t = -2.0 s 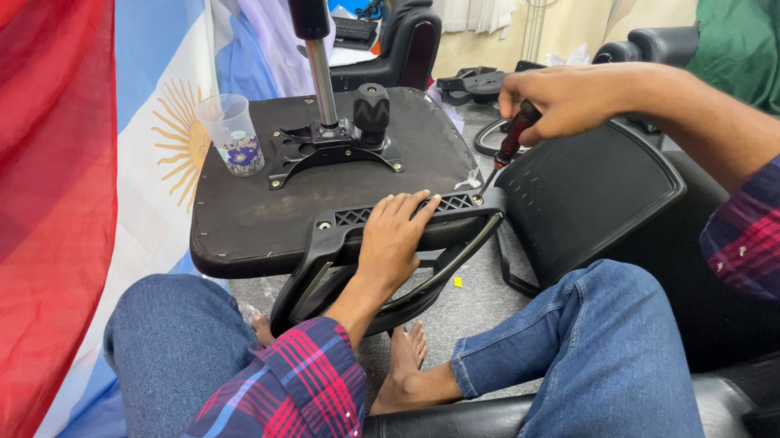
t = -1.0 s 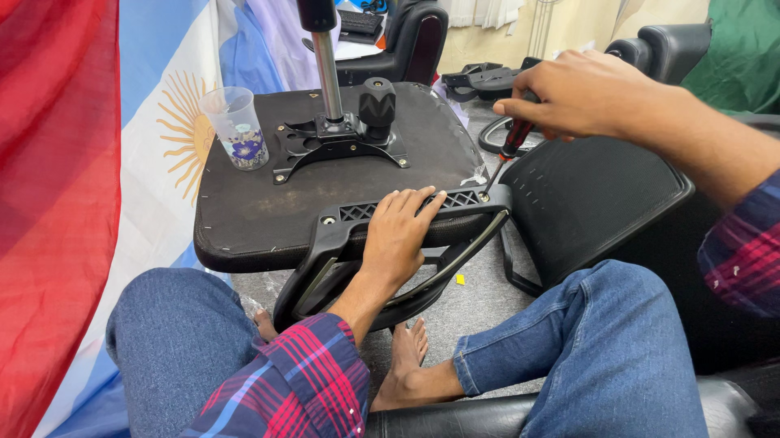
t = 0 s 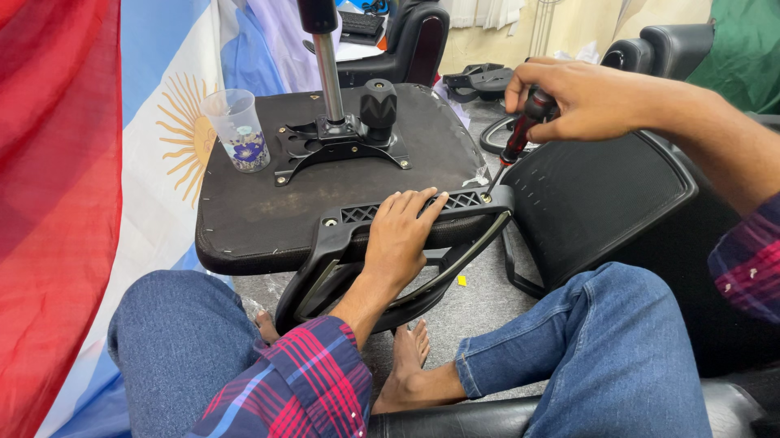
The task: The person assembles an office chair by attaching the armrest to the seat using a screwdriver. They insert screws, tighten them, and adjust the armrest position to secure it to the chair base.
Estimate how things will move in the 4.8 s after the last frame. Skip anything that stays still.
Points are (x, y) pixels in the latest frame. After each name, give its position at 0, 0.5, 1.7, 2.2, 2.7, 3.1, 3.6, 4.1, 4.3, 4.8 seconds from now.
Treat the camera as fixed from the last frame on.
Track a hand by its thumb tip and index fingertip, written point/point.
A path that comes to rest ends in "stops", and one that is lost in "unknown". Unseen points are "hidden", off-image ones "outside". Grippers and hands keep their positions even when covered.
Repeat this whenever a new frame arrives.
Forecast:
red and black screwdriver: (514, 145) (503, 148) (432, 166) (421, 166) stops
clear plastic cup with purple flowers: (239, 131) (239, 131) (239, 131) (239, 131) (239, 131) (239, 131) (239, 131) (236, 132) (254, 138) (353, 145)
left hand: (410, 238)/(442, 193) (412, 241)/(441, 194) (408, 234)/(401, 199) (410, 233)/(403, 201) (376, 240)/(376, 204) (377, 240)/(376, 205) (303, 172)/(275, 168) (269, 154)/(214, 139) (279, 167)/(232, 140) (363, 181)/(339, 127)
right hand: (515, 140)/(505, 107) (511, 148)/(496, 132) (452, 183)/(454, 166) (439, 229)/(429, 198) (440, 226)/(431, 195) (438, 229)/(428, 196) (420, 217)/(420, 193) (421, 216)/(423, 201) (410, 206)/(410, 191) (390, 150)/(365, 141)

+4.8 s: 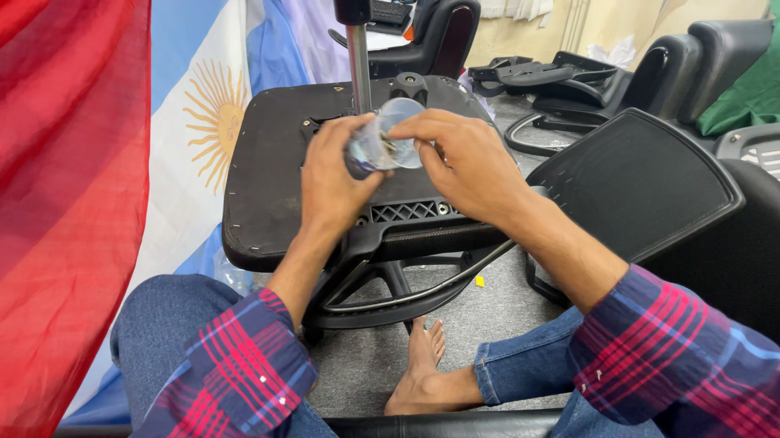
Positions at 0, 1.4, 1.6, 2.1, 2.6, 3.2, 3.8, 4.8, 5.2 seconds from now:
clear plastic cup with purple flowers: (385, 139) (416, 163) (412, 153) (357, 139) (343, 144) stops
small metal screw: hidden hidden (426, 147) (479, 138) (473, 185) (460, 198) (448, 192) (444, 204) (444, 204)
left hand: (389, 175)/(369, 119) (422, 202)/(413, 141) (419, 194)/(403, 134) (373, 169)/(338, 133) (356, 159)/(333, 152) (417, 242)/(415, 203) (417, 234)/(417, 198) stops
right hand: (421, 145)/(396, 134) (436, 169)/(433, 156) (437, 149)/(430, 134) (499, 119)/(494, 119) (474, 176)/(469, 175) (467, 197)/(465, 182) (452, 186)/(455, 175) (447, 194)/(450, 181) (487, 183)/(486, 169)

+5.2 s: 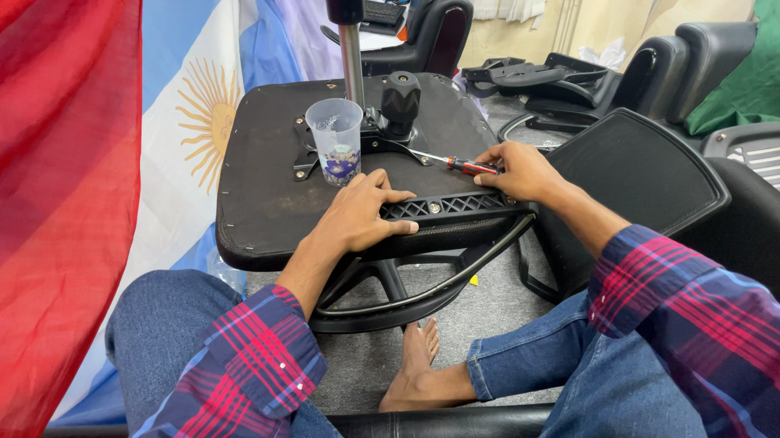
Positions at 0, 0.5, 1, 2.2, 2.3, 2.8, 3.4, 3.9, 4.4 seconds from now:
red and black screwdriver: (463, 165) (511, 137) (523, 170) (458, 144) (462, 142) (466, 144) (469, 141) (472, 139) (470, 134)
left hand: (415, 231)/(413, 197) (425, 224)/(419, 187) stops
right hand: (481, 181)/(480, 167) (534, 143)/(526, 132) (542, 172)/(528, 155) (455, 135)/(468, 126) (451, 128)/(478, 127) (463, 139)/(471, 129) (481, 138)/(470, 126) (479, 140)/(476, 114) (464, 105)/(496, 111)

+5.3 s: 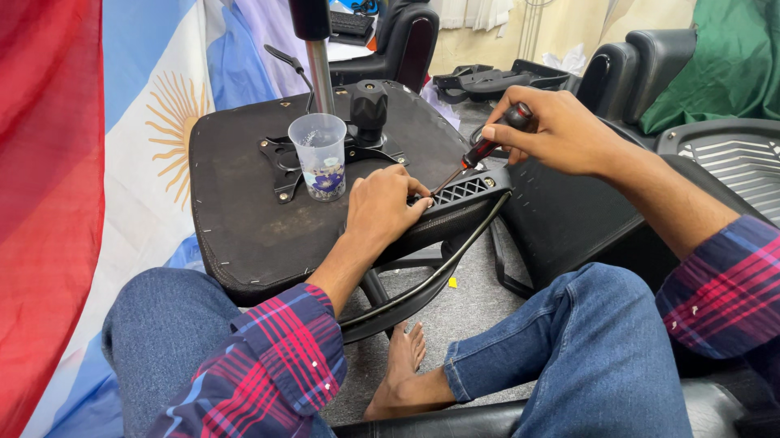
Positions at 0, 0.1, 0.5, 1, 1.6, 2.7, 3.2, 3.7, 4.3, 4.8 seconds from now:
red and black screwdriver: (480, 150) (480, 152) (486, 163) (489, 181) (495, 171) (427, 167) stops
small metal screw: (430, 200) (431, 200) (431, 200) (429, 201) (429, 192) (429, 192) (427, 205) (419, 169) (403, 191) (406, 191)
left hand: (429, 206)/(424, 196) (428, 204)/(422, 197) (426, 200)/(428, 196) (421, 199)/(422, 198) (431, 220)/(419, 189) (430, 197)/(415, 157) (428, 188)/(421, 158) (407, 156)/(410, 153) (390, 183)/(382, 186) (398, 186)/(388, 187)
right hand: (487, 132)/(494, 126) (489, 134)/(497, 128) (496, 151)/(501, 143) (505, 187)/(510, 166) (516, 163)/(522, 152) (454, 193)/(434, 195) (455, 169)/(430, 180) (447, 178)/(431, 185) (445, 184)/(455, 205) (446, 194)/(453, 219)

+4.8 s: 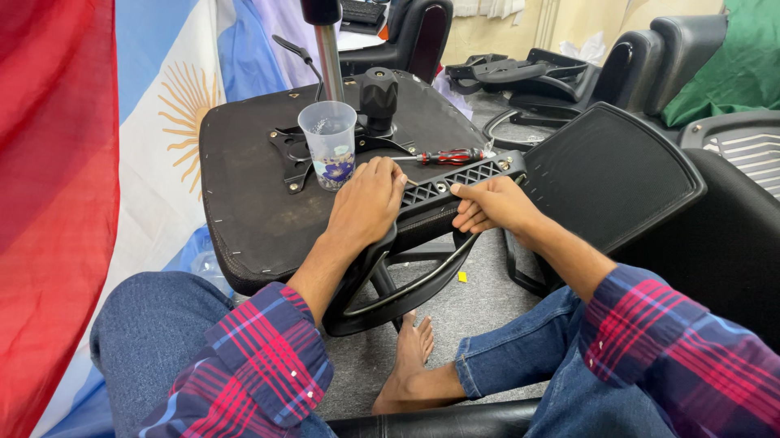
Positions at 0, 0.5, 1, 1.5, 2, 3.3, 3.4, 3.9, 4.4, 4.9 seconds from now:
black plastic armrest: (428, 226) (426, 229) (426, 230) (427, 232) (440, 251) (421, 236) stops
small metal screw: (411, 183) (374, 125) hidden hidden hidden hidden hidden hidden hidden hidden
small metal screw: (503, 164) (503, 164) (503, 164) (503, 164) (503, 164) (498, 173) (499, 172) (391, 201) (380, 214) (374, 215)
left hand: (405, 179)/(395, 180) (370, 126)/(358, 126) (323, 125)/(285, 109) (345, 191)/(289, 157) (350, 219)/(335, 211) (382, 272)/(359, 211) (378, 274)/(360, 215) (396, 261)/(375, 201) stops
right hand: (455, 188)/(461, 213) (454, 193)/(458, 213) (450, 195)/(455, 211) (404, 234)/(396, 197) (428, 254)/(410, 216) (504, 170)/(509, 161) (509, 166)/(512, 161) (401, 209)/(398, 193) (391, 219)/(386, 204) (386, 218)/(379, 205)

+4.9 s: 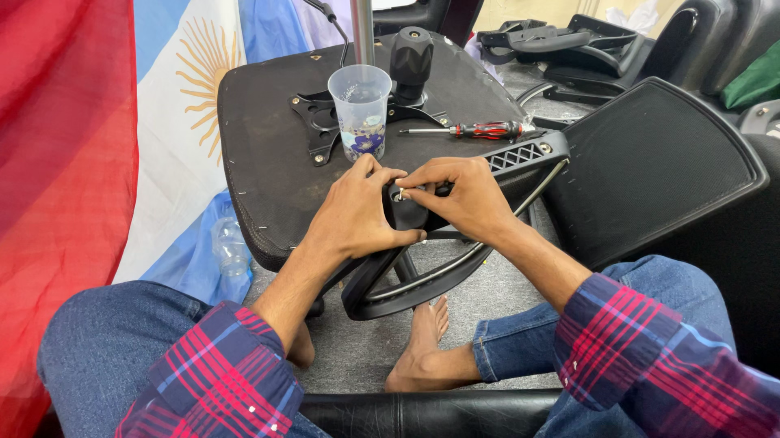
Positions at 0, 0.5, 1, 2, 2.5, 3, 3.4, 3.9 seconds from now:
red and black screwdriver: (467, 130) (467, 130) (467, 130) (507, 122) (476, 141) (437, 134) (405, 135) (407, 131)
right hand: (411, 194)/(404, 179) (401, 200)/(394, 188) (395, 190)/(410, 187) (544, 121)/(538, 111) (512, 131)/(500, 123) (473, 125)/(445, 104) (395, 117)/(413, 98) (408, 124)/(410, 103)

